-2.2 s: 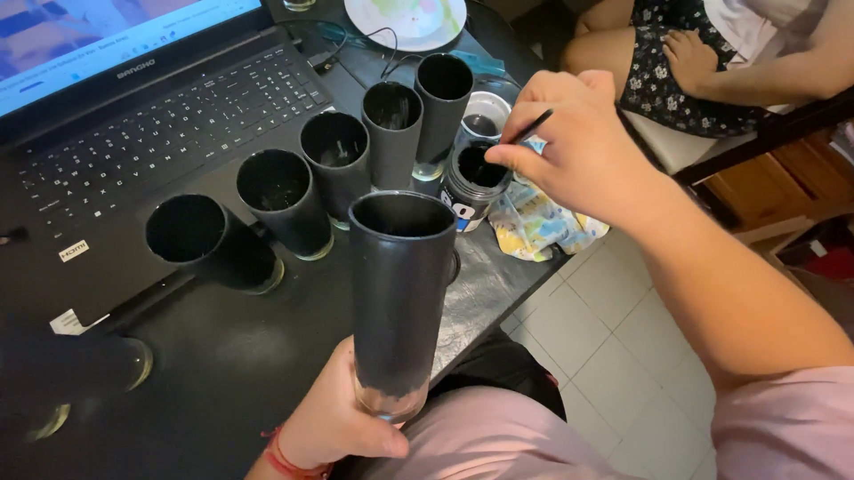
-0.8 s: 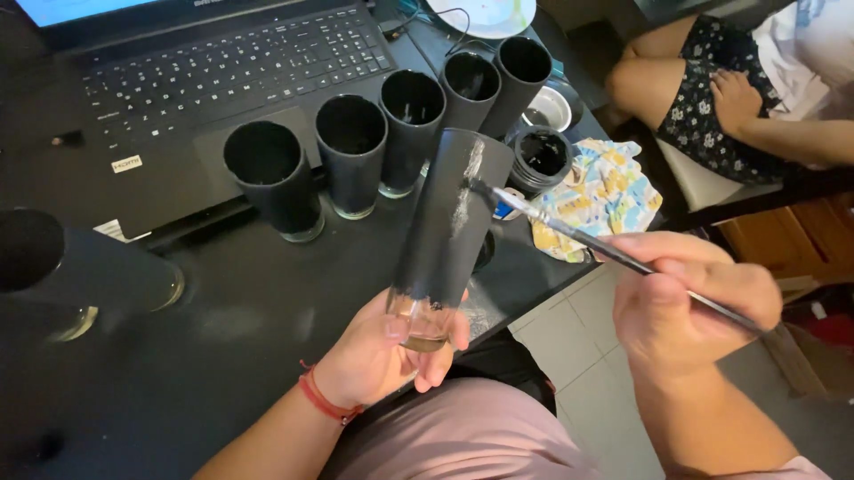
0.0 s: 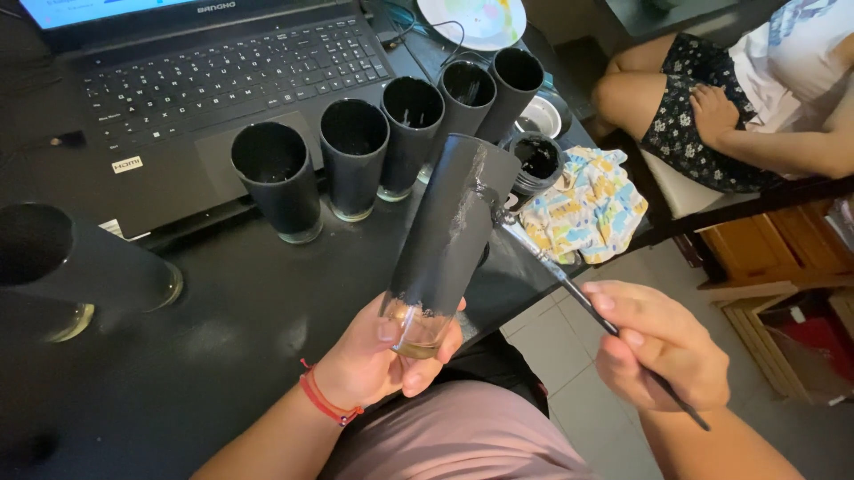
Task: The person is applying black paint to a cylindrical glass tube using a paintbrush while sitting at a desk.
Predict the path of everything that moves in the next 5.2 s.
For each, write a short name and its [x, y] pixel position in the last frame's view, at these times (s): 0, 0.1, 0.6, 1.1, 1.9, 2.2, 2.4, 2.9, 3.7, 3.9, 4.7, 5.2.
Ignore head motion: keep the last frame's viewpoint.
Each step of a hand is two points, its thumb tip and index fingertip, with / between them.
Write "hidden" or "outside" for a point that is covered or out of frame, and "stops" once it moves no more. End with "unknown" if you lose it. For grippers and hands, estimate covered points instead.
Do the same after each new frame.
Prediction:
tall black-painted glass: [448, 243] [454, 245] [465, 259] [470, 270] [470, 270] [473, 270] [472, 270] [469, 267] [466, 247] [462, 246] [463, 238] [464, 237]
black-handled paintbrush: [600, 317] [621, 323] [712, 318] [664, 362] [726, 359] [716, 330] [729, 342] [713, 362] [665, 380] [609, 408] [587, 399] [578, 388]
left hand: [402, 330]/[464, 310] [402, 332]/[464, 312] [414, 342]/[468, 329] [424, 354]/[456, 361] [420, 352]/[468, 337] [426, 353]/[463, 349] [426, 352]/[470, 341] [425, 356]/[420, 352] [425, 338]/[444, 324] [423, 333]/[442, 331] [424, 324]/[434, 350] [428, 322]/[421, 329]
right hand: [617, 344]/[622, 330] [644, 355]/[649, 328] [636, 288]/[645, 275] [665, 346]/[641, 320] [663, 319]/[664, 288] [668, 318]/[666, 298] [665, 314]/[662, 298] [658, 310]/[653, 302] [603, 341]/[597, 332] [576, 377]/[574, 369] [552, 376]/[558, 369] [551, 364]/[559, 367]

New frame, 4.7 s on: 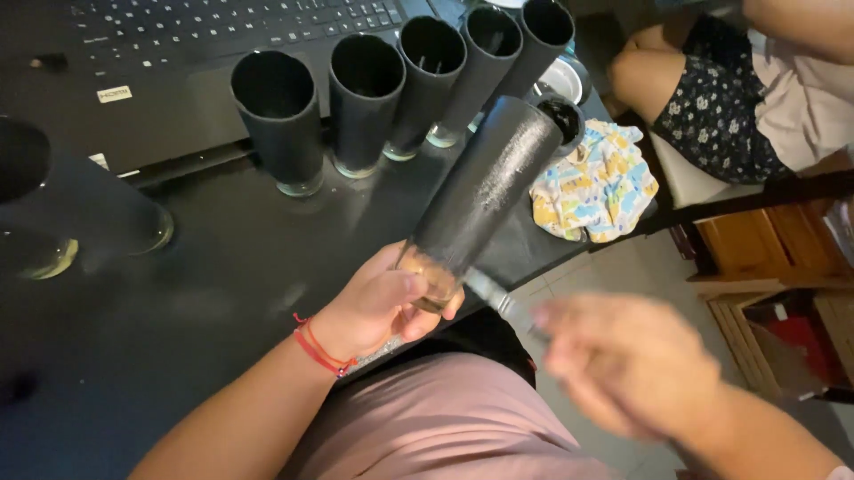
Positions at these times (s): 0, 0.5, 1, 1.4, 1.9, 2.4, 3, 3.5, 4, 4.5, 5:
tall black-painted glass: [479, 201] [479, 201] [478, 197] [474, 195] [478, 201] [487, 210] [484, 222] [458, 211] [466, 215] [477, 213] [473, 214]
black-handled paintbrush: [600, 373] [595, 361] [650, 333] [642, 319] [648, 342] [656, 374] [660, 341] [706, 93] [601, 100] [589, 93] [659, 78]
left hand: [433, 289]/[440, 316] [436, 287]/[427, 294] [429, 287]/[440, 317] [428, 286]/[426, 315] [426, 288]/[442, 320] [440, 296]/[458, 290] [415, 298]/[475, 292] [425, 301]/[464, 288] [427, 296]/[472, 259] [441, 290]/[453, 321] [436, 294]/[464, 299]
right hand: [564, 349]/[572, 342] [568, 335]/[576, 340] [597, 300]/[602, 313] [599, 296]/[592, 295] [598, 317]/[615, 334] [594, 344]/[631, 366] [653, 327]/[644, 300] [634, 92]/[653, 111] [555, 111]/[584, 118] [543, 113]/[614, 143] [665, 44]/[663, 91]

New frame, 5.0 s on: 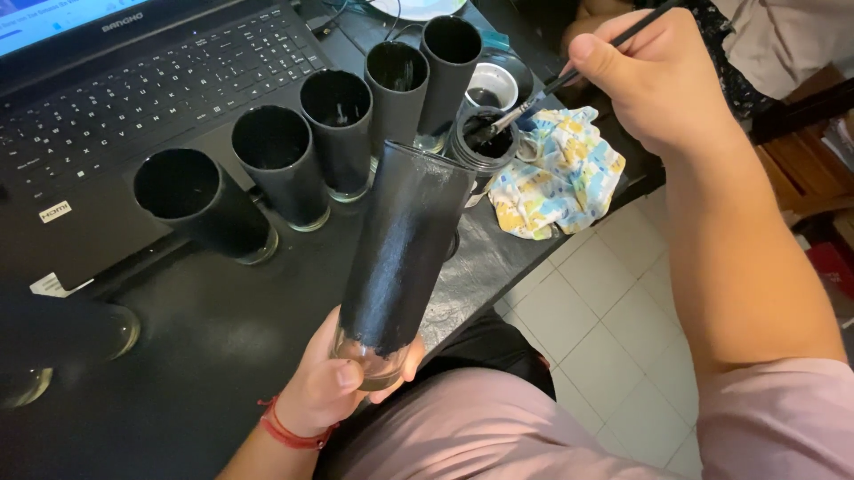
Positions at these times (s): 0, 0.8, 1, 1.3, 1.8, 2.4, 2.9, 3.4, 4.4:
tall black-painted glass: [402, 264] [395, 248] [390, 246] [384, 247] [381, 253] [376, 244] [376, 257] stops
black-handled paintbrush: [574, 73] [550, 215] [524, 215] [540, 225] [545, 253] [566, 232] [657, 184] [650, 76] [515, 106]
left hand: [363, 368]/[419, 346] [342, 346]/[422, 314] [342, 344]/[417, 315] [332, 354]/[413, 316] [333, 364]/[411, 324] [320, 357]/[409, 326] [304, 366]/[404, 342] [333, 362]/[412, 324] [347, 361]/[415, 320]
right hand: [567, 41]/[583, 84] [588, 213]/[542, 205] [564, 228]/[533, 208] [581, 240]/[557, 220] [563, 265]/[542, 239] [600, 220]/[560, 220] [710, 190]/[667, 166] [598, 81]/[595, 99] [481, 122]/[497, 124]

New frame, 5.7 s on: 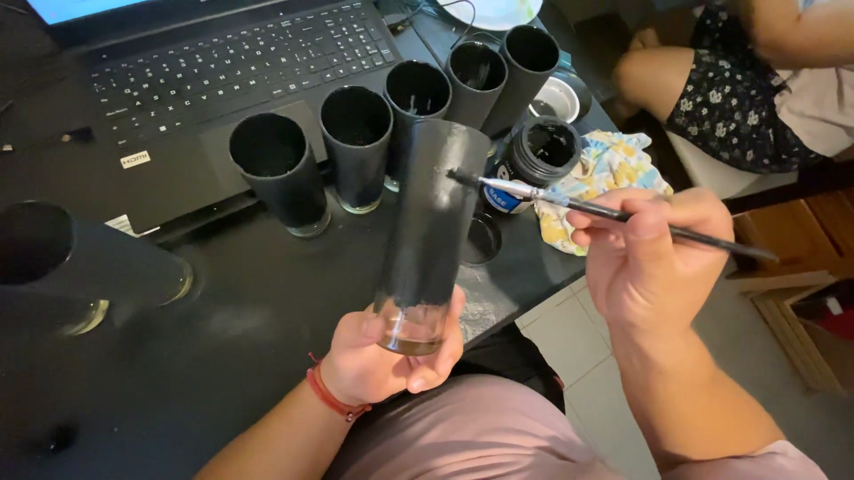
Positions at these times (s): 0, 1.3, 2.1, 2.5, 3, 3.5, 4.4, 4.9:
tall black-painted glass: [430, 236] [454, 251] [450, 229] [462, 242] [455, 240] [450, 249] [444, 241] [451, 247]
black-handled paintbrush: [611, 213] [678, 310] [631, 323] [616, 390] [603, 408] [737, 281] [635, 102] [571, 122]
left hand: [377, 329]/[462, 310] [399, 342]/[462, 335] [394, 338]/[456, 327] [414, 345]/[455, 338] [419, 344]/[399, 355] [399, 352]/[461, 331] [441, 340]/[475, 302] [468, 353]/[458, 288]
right hand: [646, 217]/[619, 228] [680, 306]/[743, 314] [651, 334]/[685, 330] [642, 374]/[672, 354] [620, 399]/[599, 373] [806, 332]/[737, 281] [592, 115]/[618, 118] [539, 138]/[580, 155]

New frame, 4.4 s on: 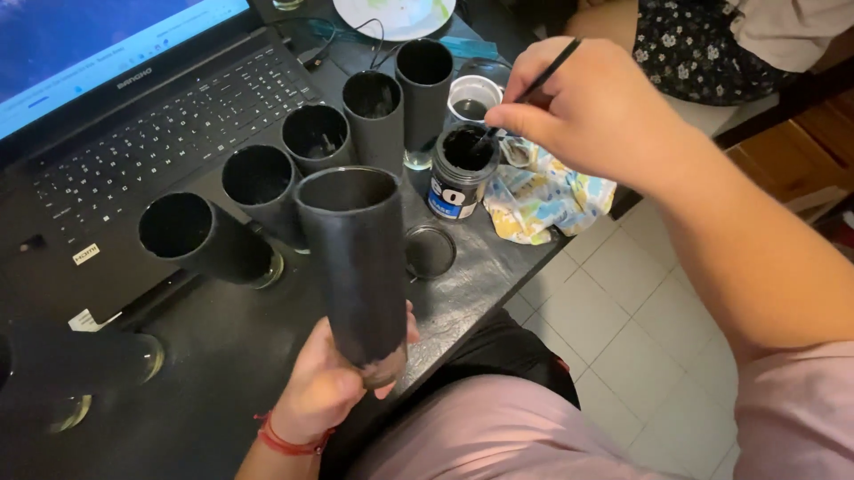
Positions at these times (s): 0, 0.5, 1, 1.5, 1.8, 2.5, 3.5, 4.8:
tall black-painted glass: [359, 277] [376, 278] [371, 279] [373, 280] [379, 282] [388, 281] [378, 269] [387, 268]
black-handled paintbrush: [526, 93] [482, 121] [582, 64] [613, 84] [500, 108] [527, 83] [554, 239] [556, 363]
left hand: [358, 381]/[412, 325] [403, 381]/[395, 314] [362, 377]/[420, 339] [367, 376]/[398, 351] [382, 379]/[419, 333] [385, 385]/[417, 347] [352, 361]/[409, 359] [386, 373]/[387, 372]
right hand: [488, 116]/[516, 112] [455, 145]/[501, 151] [579, 38]/[592, 59] [579, 75]/[585, 95] [468, 123]/[492, 121] [489, 97]/[518, 111] [558, 248]/[564, 227] [549, 362]/[518, 318]

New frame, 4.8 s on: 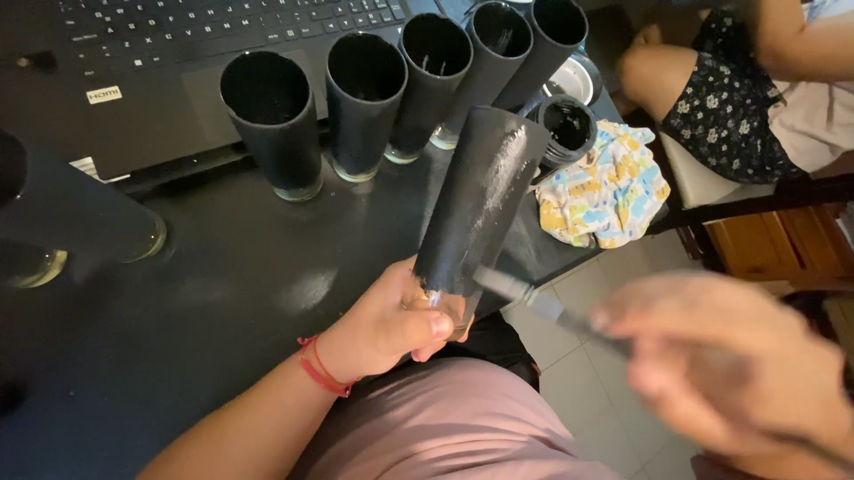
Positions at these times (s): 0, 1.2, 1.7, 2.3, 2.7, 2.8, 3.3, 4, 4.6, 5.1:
tall black-painted glass: [475, 220] [494, 248] [491, 247] [496, 245] [472, 230] [467, 225] [469, 216] [469, 220] [471, 235] [457, 229]
black-handled paintbrush: [654, 363] [840, 304] [787, 325] [786, 271] [751, 310] [721, 310] [674, 312] [649, 383] [795, 361] [677, 292]
left hand: [446, 328]/[442, 327] [461, 351]/[432, 342] [455, 346]/[454, 328] [475, 342]/[447, 325] [427, 333]/[461, 320] [425, 320]/[457, 315] [425, 316]/[458, 312] [408, 316]/[459, 321] [403, 329]/[465, 324] [397, 330]/[461, 324]
right hand: [645, 360]/[618, 309] [798, 295]/[819, 286] [774, 311]/[799, 313] [777, 294]/[808, 299] [830, 347]/[767, 319] [790, 340]/[766, 321] [680, 335]/[690, 345] [654, 384]/[632, 335] [715, 323]/[764, 314] [664, 307]/[677, 295]

